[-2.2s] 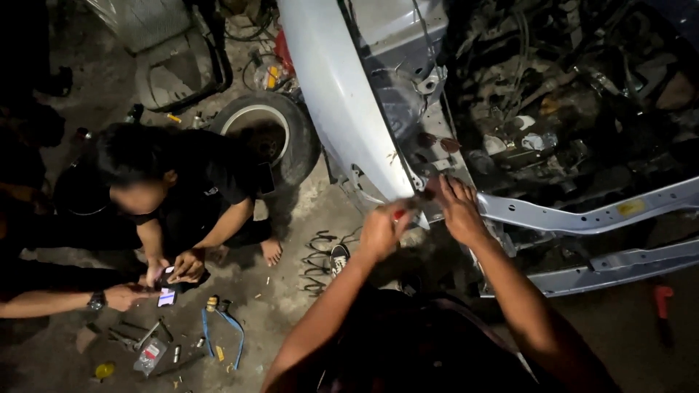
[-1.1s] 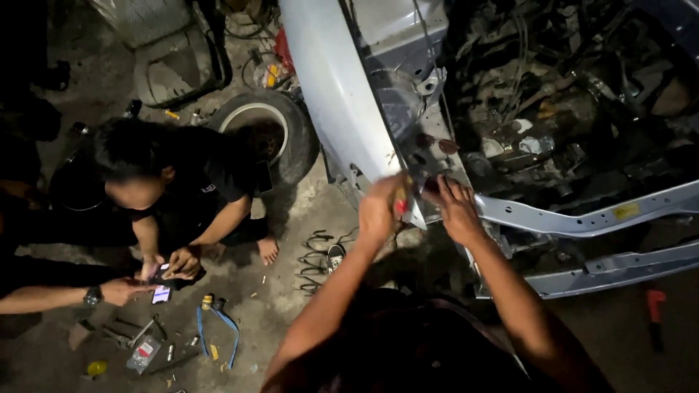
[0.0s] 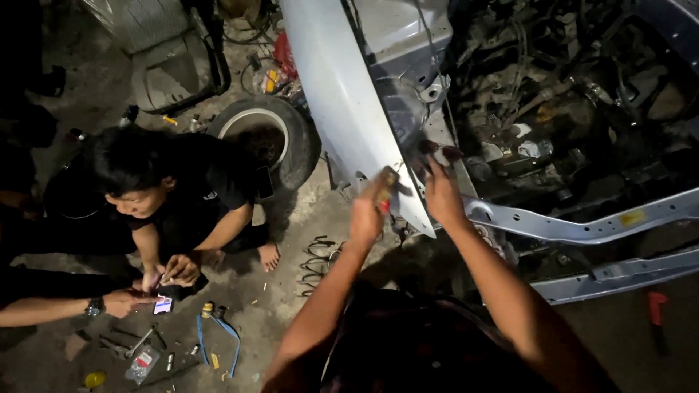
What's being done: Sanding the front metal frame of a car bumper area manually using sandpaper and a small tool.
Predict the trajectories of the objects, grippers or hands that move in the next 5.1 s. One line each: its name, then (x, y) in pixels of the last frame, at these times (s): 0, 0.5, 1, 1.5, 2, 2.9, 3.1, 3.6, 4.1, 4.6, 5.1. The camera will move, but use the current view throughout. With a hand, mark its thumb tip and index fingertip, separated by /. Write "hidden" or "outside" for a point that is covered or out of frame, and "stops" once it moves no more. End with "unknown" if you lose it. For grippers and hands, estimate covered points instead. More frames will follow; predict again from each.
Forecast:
small brush with red-tipped yellow handle: (386, 194) (343, 194) (339, 174) (339, 145) (355, 128) (354, 138) (350, 137) (398, 184) (409, 207) (418, 228) (429, 245)
reddish-brown sandpaper piece: (429, 157) (390, 161) (382, 141) (373, 121) (384, 135) (377, 159) (382, 165) (441, 182) (440, 189) stops
left hand: (388, 200)/(386, 175) (355, 197)/(353, 192) (346, 173)/(345, 166) (346, 149)/(348, 136) (348, 144)/(354, 136) (355, 149)/(354, 140) (361, 141)/(357, 139) (400, 188)/(406, 176) (423, 213)/(418, 205) (420, 236)/(424, 226) (433, 241)/(441, 227)
right hand: (430, 174)/(428, 157) (392, 175)/(391, 149) (384, 157)/(386, 133) (374, 139)/(375, 114) (385, 156)/(390, 136) (386, 171)/(379, 149) (394, 174)/(386, 153) (450, 193)/(448, 180) (449, 193)/(440, 181) stops

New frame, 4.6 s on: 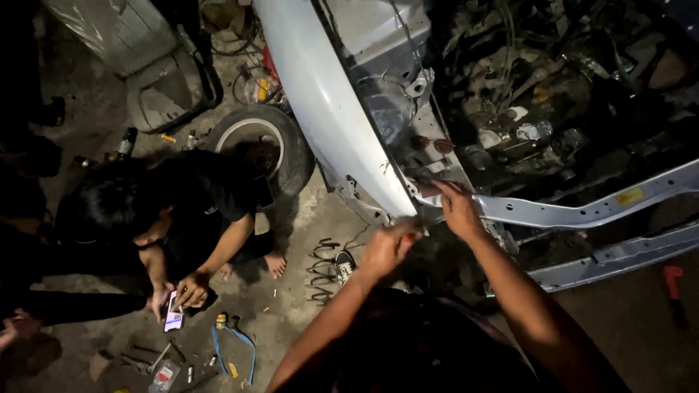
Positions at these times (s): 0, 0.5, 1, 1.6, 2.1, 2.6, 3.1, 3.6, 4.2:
small brush with red-tipped yellow handle: (411, 231) (423, 247) (427, 239) (423, 250) (428, 241) (414, 227) (349, 168) (344, 160) (342, 159)
reddish-brown sandpaper piece: (429, 189) (431, 189) (431, 191) (431, 191) (431, 189) (437, 170) (382, 174) (370, 159) (372, 141)
left hand: (414, 239)/(417, 228) (427, 244)/(434, 229) (426, 243)/(420, 236) (433, 252)/(430, 242) (433, 242)/(432, 233) (422, 234)/(414, 229) (366, 188)/(362, 175) (351, 178)/(350, 159) (347, 175)/(348, 164)
right hand: (445, 194)/(432, 181) (444, 193)/(433, 180) (445, 195)/(435, 182) (444, 195)/(434, 182) (444, 192)/(435, 180) (443, 179)/(441, 170) (390, 189)/(383, 166) (379, 178)/(376, 155) (376, 156)/(378, 138)

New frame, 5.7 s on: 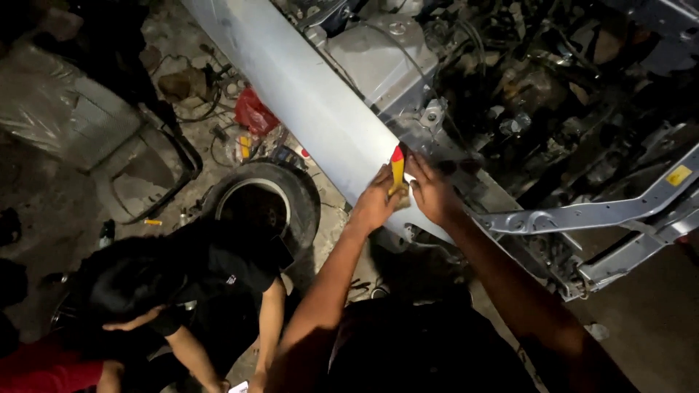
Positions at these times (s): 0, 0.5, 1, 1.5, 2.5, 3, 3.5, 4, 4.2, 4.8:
small brush with red-tipped yellow handle: (398, 170) (397, 176) (399, 174) (401, 174) (453, 205) (454, 213) (486, 243) (489, 237) (514, 263) (525, 268)
reddish-brown sandpaper piece: (407, 156) (412, 162) (427, 169) (442, 188) (467, 210) (478, 215) (497, 213) (532, 204) (535, 205) (540, 206)
left hand: (406, 190)/(399, 175) (410, 194)/(400, 182) (408, 195)/(398, 182) (410, 193)/(402, 180) (456, 211)/(455, 190) (459, 214)/(456, 198) (490, 244)/(485, 223) (489, 239)/(483, 219) (532, 270)/(521, 260) (538, 268)/(526, 265)
right hand: (409, 183)/(407, 157) (415, 183)/(411, 155) (421, 193)/(425, 166) (438, 211)/(438, 183) (476, 238)/(467, 214) (491, 240)/(485, 217) (515, 227)/(503, 212) (540, 205)/(537, 199) (543, 207)/(538, 198) (545, 209)/(537, 202)

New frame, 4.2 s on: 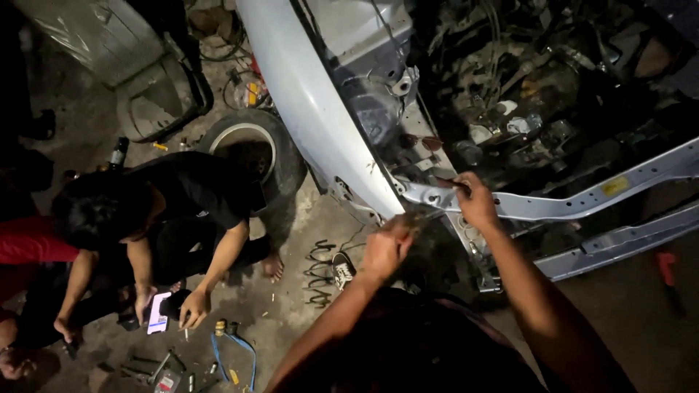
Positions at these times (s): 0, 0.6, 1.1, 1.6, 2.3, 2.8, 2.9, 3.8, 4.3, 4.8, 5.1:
small brush with red-tipped yellow handle: (402, 227) (403, 231) (398, 255) (354, 229) (324, 248) (359, 238) (367, 235) (377, 219) (417, 248) (403, 244) (362, 192)
reddish-brown sandpaper piece: (451, 183) (454, 184) (455, 182) (403, 212) (402, 221) (404, 220) (401, 218) (407, 216) (437, 234) (432, 222) (409, 221)
left hand: (414, 237)/(411, 227) (413, 233)/(408, 230) (418, 253)/(408, 244) (363, 228)/(364, 224) (334, 245)/(331, 255) (360, 244)/(362, 227) (368, 240)/(370, 226) (389, 228)/(386, 225) (421, 260)/(419, 251) (405, 254)/(412, 239) (359, 194)/(359, 170)
right hand: (458, 187)/(456, 177) (457, 188)/(454, 180) (457, 184)/(456, 176) (408, 231)/(407, 213) (404, 235)/(406, 214) (406, 238)/(408, 219) (404, 239)/(407, 215) (411, 236)/(413, 222) (434, 234)/(433, 232) (431, 227)/(432, 215) (413, 232)/(410, 215)

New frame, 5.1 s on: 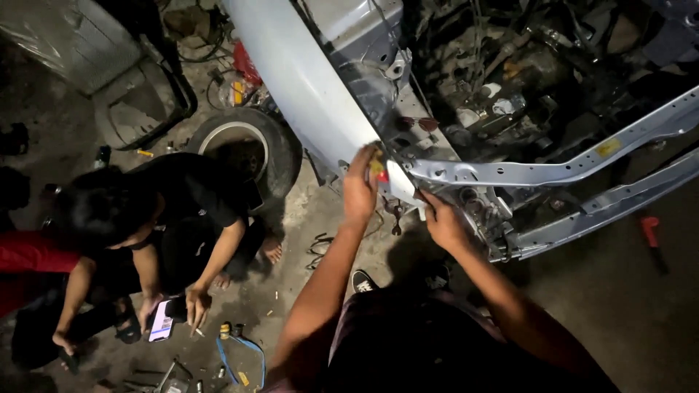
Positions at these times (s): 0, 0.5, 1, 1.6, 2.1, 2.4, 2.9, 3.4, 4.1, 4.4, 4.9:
small brush with red-tipped yellow handle: (378, 167) (375, 192) (377, 183) (390, 186) (405, 187) (407, 182) (434, 189) (437, 188) (435, 190) (433, 191) (470, 191)
reddish-brown sandpaper piece: (421, 196) (420, 194) (417, 194) (412, 193) (425, 199) (453, 176) (447, 168) (442, 169) (453, 174) (457, 182) (491, 192)
left hand: (375, 169)/(373, 145) (383, 197)/(378, 194) (379, 197)/(381, 183) (388, 199)/(386, 181) (403, 203)/(400, 189) (408, 200)/(404, 187) (433, 207)/(430, 205) (441, 207)/(433, 204) (437, 207)/(432, 202) (434, 207)/(429, 202) (474, 207)/(464, 197)
right hand: (426, 206)/(420, 191) (425, 204)/(419, 184) (423, 206)/(417, 185) (419, 203)/(411, 180) (430, 211)/(424, 192) (457, 183)/(451, 169) (446, 186)/(439, 173) (456, 191)/(441, 169) (467, 192)/(454, 170) (472, 195)/(457, 172) (508, 201)/(490, 182)

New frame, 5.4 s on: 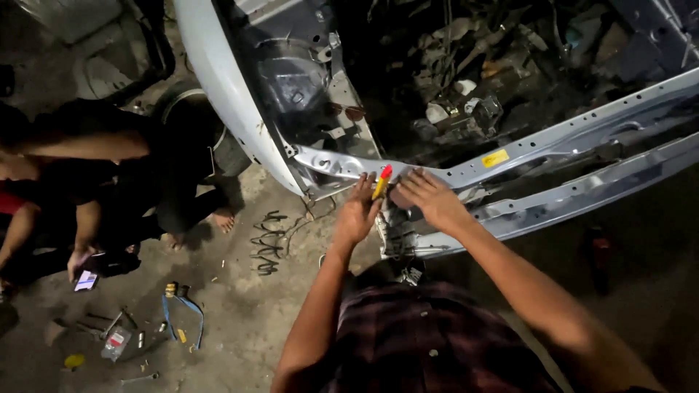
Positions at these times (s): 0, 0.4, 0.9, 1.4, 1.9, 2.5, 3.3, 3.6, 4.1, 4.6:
small brush with red-tipped yellow handle: (380, 186) (381, 187) (381, 187) (381, 188) (382, 188) (407, 191) (428, 180) (475, 183) (473, 177) (469, 178)
reddish-brown sandpaper piece: (401, 195) (419, 182) (439, 180) (440, 191) (437, 194) (439, 187) (465, 186) (507, 164) (513, 174) (511, 178)
left hand: (381, 203)/(379, 190) (385, 204)/(386, 195) (385, 203)/(385, 199) (385, 203)/(386, 194) (387, 204)/(387, 194) (407, 207)/(407, 199) (432, 199)/(428, 194) (482, 197)/(470, 182) (487, 197)/(473, 182) (484, 195)/(474, 188)
right hand: (414, 200)/(397, 186) (434, 192)/(421, 171) (453, 194)/(443, 167) (451, 195)/(440, 181) (452, 201)/(436, 183) (444, 190)/(434, 172) (482, 192)/(462, 172) (521, 173)/(508, 155) (530, 171)/(506, 161) (535, 178)/(508, 169)

